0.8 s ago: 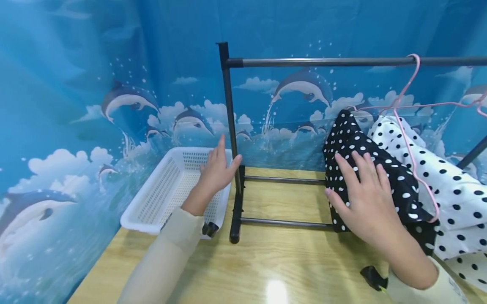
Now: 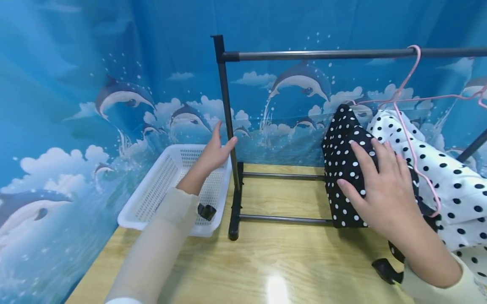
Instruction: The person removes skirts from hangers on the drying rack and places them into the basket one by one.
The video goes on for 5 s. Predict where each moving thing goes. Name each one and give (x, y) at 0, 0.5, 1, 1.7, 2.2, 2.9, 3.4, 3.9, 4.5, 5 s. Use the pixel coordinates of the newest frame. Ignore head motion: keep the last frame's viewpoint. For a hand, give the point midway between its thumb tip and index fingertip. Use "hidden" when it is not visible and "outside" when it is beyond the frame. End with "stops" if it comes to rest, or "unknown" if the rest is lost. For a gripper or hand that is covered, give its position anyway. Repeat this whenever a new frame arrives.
black polka dot skirt: (346, 165) (346, 165) (346, 165) (346, 165) (364, 170) (362, 171) (360, 170) (358, 170) stops
left hand: (228, 127) (228, 119) (231, 117) (231, 115) (235, 119) stops
right hand: (348, 162) (360, 160) (389, 152) (411, 147) (403, 150) (402, 154) (402, 152) (400, 152) (391, 156) (393, 158)

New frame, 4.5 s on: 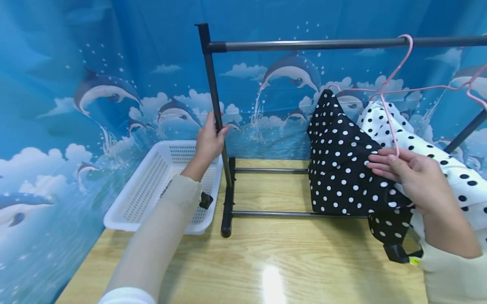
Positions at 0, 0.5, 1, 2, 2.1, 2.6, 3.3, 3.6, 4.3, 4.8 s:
black polka dot skirt: (348, 165) (347, 165) (347, 164) (338, 169) (337, 169) (331, 170) (333, 172) (328, 171) (322, 176) (323, 176)
pink wire hanger: (381, 92) (381, 93) (382, 88) (374, 87) (373, 86) (371, 89) (366, 93) (363, 96) (356, 100) (354, 101)
right hand: (382, 149) (384, 151) (387, 148) (384, 155) (383, 157) (379, 162) (371, 172) (366, 175) (361, 178) (358, 177)

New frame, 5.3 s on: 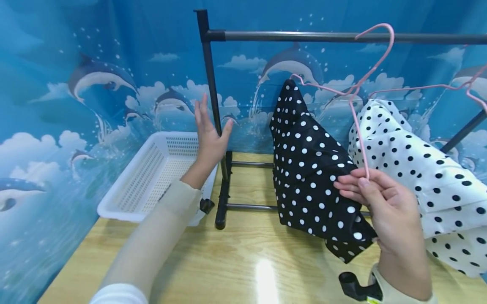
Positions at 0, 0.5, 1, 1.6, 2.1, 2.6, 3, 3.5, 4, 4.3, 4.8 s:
left hand: (218, 106) (231, 115) (241, 128) (251, 142) (255, 148) (259, 158) (263, 161) (266, 161) (265, 163) stops

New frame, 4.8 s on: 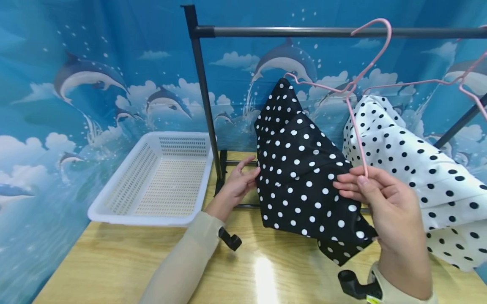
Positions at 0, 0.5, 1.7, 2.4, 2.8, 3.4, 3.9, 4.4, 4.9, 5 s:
black polka dot skirt: (301, 172) (300, 173) (295, 173) (292, 172) (291, 176) (288, 177) (281, 175) (277, 174) stops
pink wire hanger: (348, 95) (350, 96) (338, 99) (339, 98) (337, 102) (341, 108) (338, 114) (337, 119) (340, 124) (341, 124)
left hand: (256, 162) (255, 161) (255, 162) (251, 160) (253, 164) (248, 162) (242, 156) (239, 153) (234, 150) (234, 149)
right hand: (354, 174) (354, 173) (347, 172) (342, 172) (341, 174) (344, 168) (339, 180) (333, 177) (336, 183) (336, 183)

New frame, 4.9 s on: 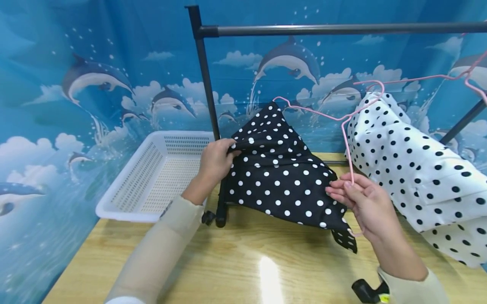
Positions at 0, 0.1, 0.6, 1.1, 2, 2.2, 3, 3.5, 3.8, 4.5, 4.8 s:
black polka dot skirt: (279, 172) (279, 172) (281, 172) (283, 174) (287, 177) (285, 177) (283, 175) (285, 176) (286, 176) (290, 180) (288, 181)
pink wire hanger: (343, 122) (344, 122) (345, 124) (347, 125) (346, 126) (347, 126) (351, 130) (350, 129) stops
left hand: (238, 149) (237, 148) (236, 149) (239, 157) (243, 167) (240, 163) (233, 155) (234, 160) (234, 166) (240, 178) (237, 174)
right hand: (339, 180) (340, 180) (344, 182) (348, 179) (349, 175) (350, 175) (354, 179) (355, 177) (353, 176) stops

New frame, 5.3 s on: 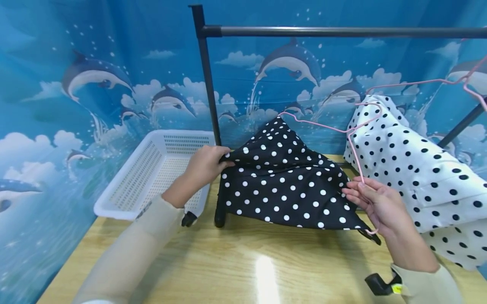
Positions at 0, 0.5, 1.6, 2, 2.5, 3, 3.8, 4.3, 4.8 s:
left hand: (233, 161) (228, 156) (234, 178) (239, 186) (226, 178) (218, 168) (213, 160) (216, 169) (224, 179)

